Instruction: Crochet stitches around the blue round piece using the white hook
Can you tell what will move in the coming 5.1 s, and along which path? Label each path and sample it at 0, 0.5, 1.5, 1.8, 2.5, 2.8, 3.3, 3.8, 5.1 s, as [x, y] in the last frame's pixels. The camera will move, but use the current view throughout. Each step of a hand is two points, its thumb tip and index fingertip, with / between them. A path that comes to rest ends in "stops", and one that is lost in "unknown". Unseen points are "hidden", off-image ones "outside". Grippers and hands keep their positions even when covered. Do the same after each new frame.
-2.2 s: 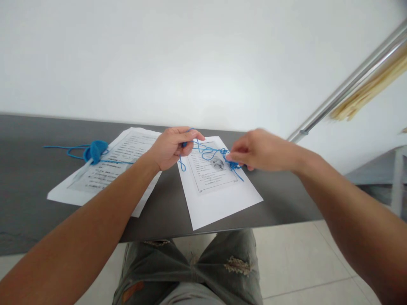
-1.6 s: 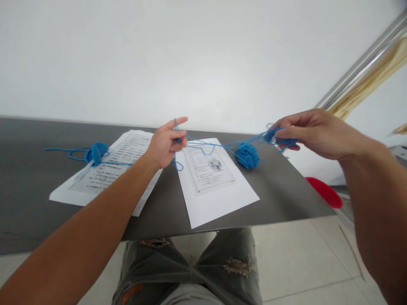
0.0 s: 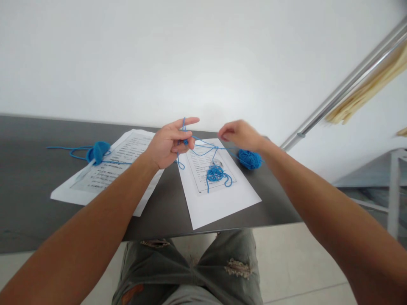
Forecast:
loose bundle of blue yarn: [216, 175] [217, 174] [265, 114] [271, 105] [208, 144] [212, 148] [218, 162] [214, 168] hidden
left hand: [194, 135]/[200, 121] [198, 142]/[205, 130] [197, 141]/[204, 131] [196, 140]/[201, 126] [205, 145]/[211, 130] [207, 152]/[212, 143] [204, 153]/[212, 133] [207, 167]/[215, 166] [200, 163]/[206, 148]
right hand: [227, 137]/[221, 139] [210, 181]/[222, 168] [258, 119]/[259, 109] [263, 113]/[263, 103] [203, 146]/[201, 137] [206, 146]/[211, 139] [221, 166]/[212, 160] [215, 145]/[208, 149] unknown

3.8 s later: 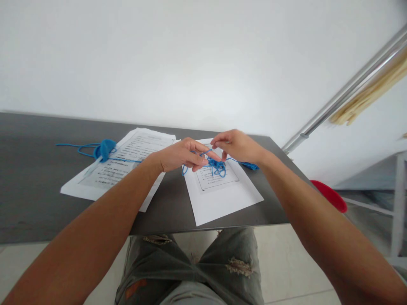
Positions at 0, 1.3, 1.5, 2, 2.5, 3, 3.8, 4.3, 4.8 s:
loose bundle of blue yarn: [217, 167] hidden hidden hidden [214, 152] [231, 152] [250, 162] [218, 159] [217, 153]
left hand: [210, 165]/[218, 164] [203, 162]/[210, 147] [200, 158]/[205, 144] [200, 146]/[201, 148] [200, 151]/[203, 150] [203, 146]/[201, 147] [199, 153]/[197, 157] [191, 149]/[194, 145] [203, 152]/[199, 154]

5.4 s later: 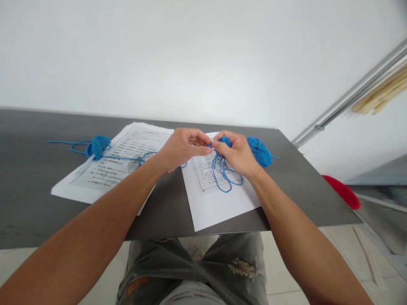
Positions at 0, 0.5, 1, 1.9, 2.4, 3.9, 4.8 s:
loose bundle of blue yarn: [223, 146] [231, 151] [235, 150] [351, 104] hidden [248, 142] [238, 150]
left hand: [214, 153]/[211, 145] [205, 152]/[205, 147] [201, 151]/[201, 147] [195, 138]/[190, 133] [196, 137]/[188, 133] [207, 145]/[202, 143] [201, 150]/[202, 147]
right hand: [211, 142]/[213, 147] [219, 140]/[225, 141] [222, 134]/[232, 140] [373, 65]/[337, 80] unknown

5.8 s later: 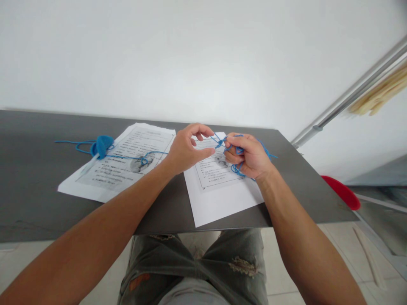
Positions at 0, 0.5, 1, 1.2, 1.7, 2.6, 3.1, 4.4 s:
loose bundle of blue yarn: [238, 150] [240, 150] [246, 144] [245, 143] [235, 149] [221, 152] [222, 152] [210, 158]
left hand: [215, 151]/[214, 139] [218, 151]/[214, 151] [214, 152]/[210, 151] [212, 150]/[209, 148] [207, 142]/[203, 141] [214, 146]/[207, 143] [211, 144]/[205, 142] [209, 146]/[203, 145]
right hand: [226, 139]/[230, 147] [226, 139]/[230, 147] [232, 132]/[237, 141] [228, 136]/[234, 143] [221, 148]/[216, 149] [213, 153]/[215, 148] [209, 145]/[213, 146] [220, 149]/[216, 152]

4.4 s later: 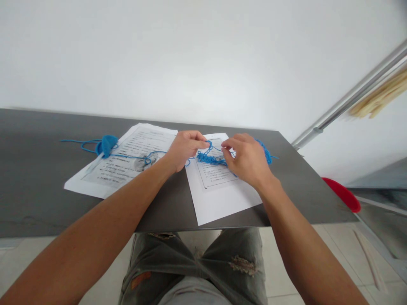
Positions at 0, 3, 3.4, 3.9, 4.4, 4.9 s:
loose bundle of blue yarn: [212, 158] [309, 99] [215, 141] [242, 137] [240, 138] [224, 147]
left hand: [211, 146]/[206, 146] [200, 134]/[195, 135] [203, 134]/[199, 135] [209, 140]/[204, 140] [205, 133]/[206, 140] [217, 148]/[219, 142]
right hand: [221, 149]/[218, 152] [274, 99]/[286, 112] [204, 143]/[210, 149] [230, 131]/[240, 140] [229, 132]/[239, 145] [208, 146]/[217, 153]

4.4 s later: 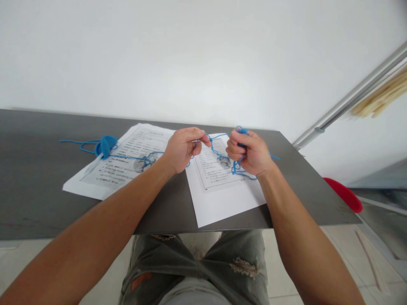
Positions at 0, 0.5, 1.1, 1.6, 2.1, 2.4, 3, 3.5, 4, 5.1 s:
loose bundle of blue yarn: [241, 138] [225, 147] [213, 147] [218, 142] [218, 145] [220, 141] [197, 133] [189, 126] [184, 124] [185, 111]
left hand: [206, 133]/[206, 140] [218, 149]/[220, 142] [217, 152]/[220, 137] [210, 151]/[210, 141] [216, 163]/[223, 166] [209, 152]/[212, 146] [207, 128]/[205, 134] [201, 130]/[194, 132] [191, 128]/[190, 127] [178, 117]/[183, 119]
right hand: [230, 133]/[240, 145] [209, 146]/[218, 153] [201, 163]/[213, 123] [213, 147]/[231, 117] [208, 148]/[224, 117] [211, 143]/[234, 113] [202, 156]/[223, 116] [229, 127]/[223, 129] [248, 118]/[237, 132] [249, 118]/[234, 137]

